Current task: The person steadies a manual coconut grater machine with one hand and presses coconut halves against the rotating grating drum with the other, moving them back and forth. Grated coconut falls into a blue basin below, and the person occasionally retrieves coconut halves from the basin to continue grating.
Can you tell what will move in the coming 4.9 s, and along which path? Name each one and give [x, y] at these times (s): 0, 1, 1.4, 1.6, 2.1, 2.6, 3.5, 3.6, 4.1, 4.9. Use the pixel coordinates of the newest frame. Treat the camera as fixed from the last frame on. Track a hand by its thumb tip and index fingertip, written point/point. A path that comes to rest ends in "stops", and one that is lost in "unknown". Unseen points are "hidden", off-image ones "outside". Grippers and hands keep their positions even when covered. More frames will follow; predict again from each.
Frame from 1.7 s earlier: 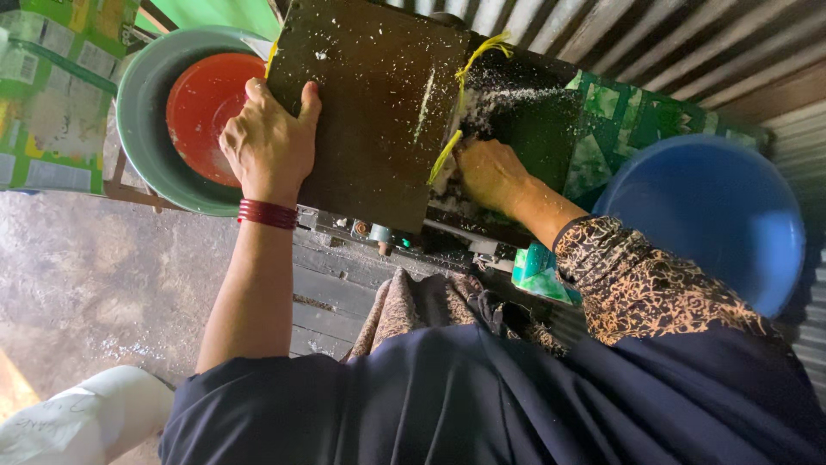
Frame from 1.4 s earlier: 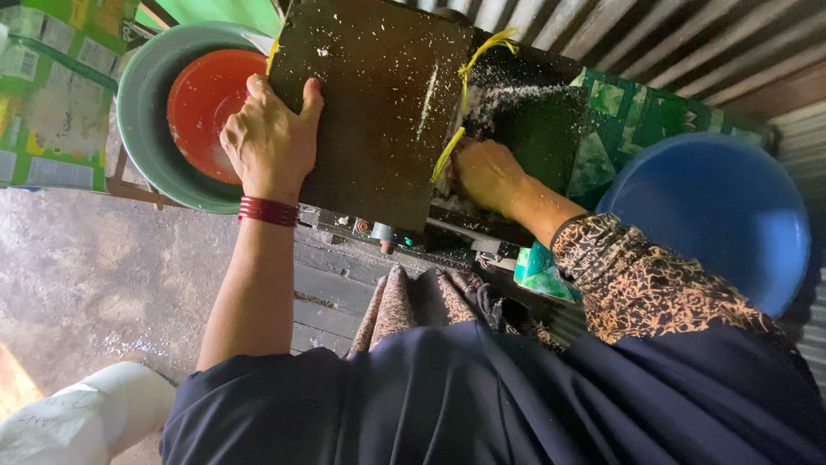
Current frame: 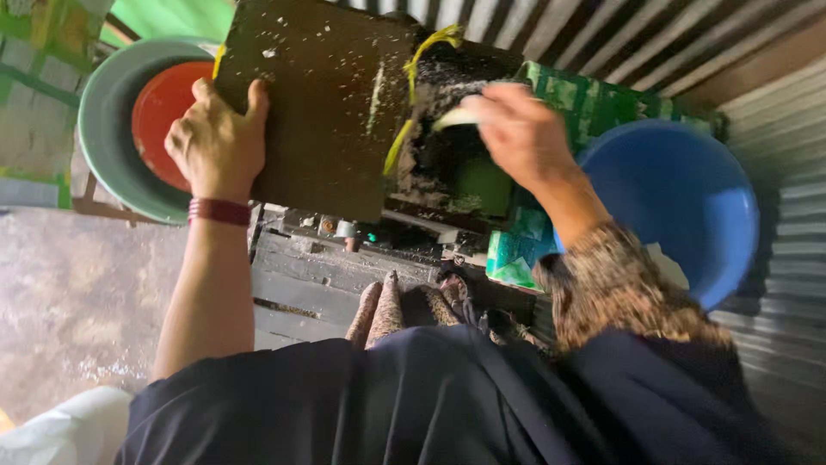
white coconut flesh piece: [462, 118] [437, 127] [434, 131] [437, 124] [449, 117] [432, 122] [425, 149] [422, 149] [418, 180] [419, 162]
left hand: [260, 82]/[202, 86] [264, 87]/[220, 101] stops
right hand: [485, 123]/[473, 101] [453, 147]/[433, 127] [456, 145]/[456, 130] [465, 135]/[465, 129] [479, 132]/[475, 126] [450, 129]/[455, 126] [446, 159]/[446, 153] [451, 163]/[451, 157] [448, 184]/[432, 157] [444, 171]/[436, 144]

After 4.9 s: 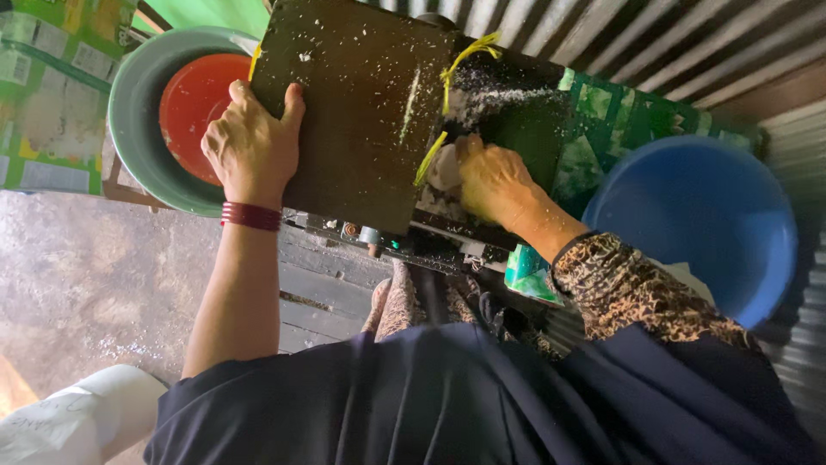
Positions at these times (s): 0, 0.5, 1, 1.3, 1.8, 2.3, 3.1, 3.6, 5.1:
left hand: [295, 90]/[249, 101] [296, 88]/[253, 104] [295, 86]/[247, 95] [299, 90]/[253, 106] [301, 88]/[253, 102] [296, 87]/[248, 101] [300, 90]/[254, 102] [299, 88]/[253, 104] [270, 115]/[210, 96]
right hand: [471, 178]/[465, 150] [457, 176]/[459, 151] [474, 178]/[477, 177] [473, 183]/[476, 178] [459, 184]/[464, 175] [471, 178]/[468, 173] [466, 180]/[465, 174] [459, 180]/[462, 177] [512, 160]/[512, 142]

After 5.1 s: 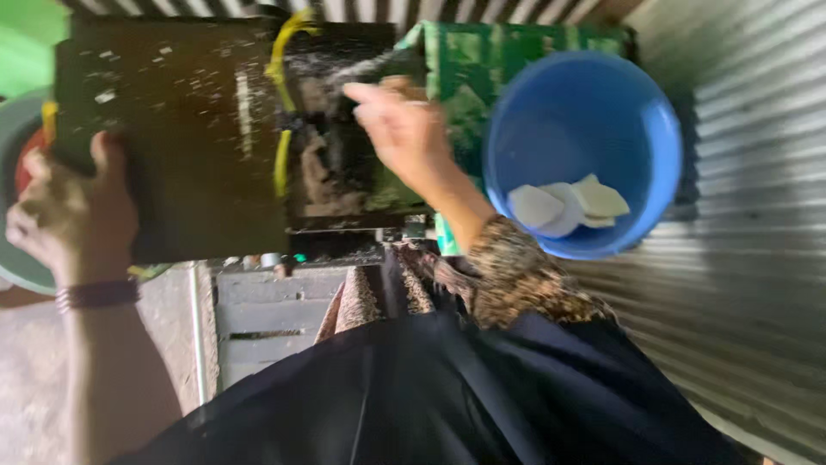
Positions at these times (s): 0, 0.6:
cream-white coconut flesh wedge: [598, 199] [541, 152]
left hand: [105, 153]/[26, 154] [109, 149]/[44, 162]
right hand: [372, 118]/[363, 100] [540, 144]/[558, 131]

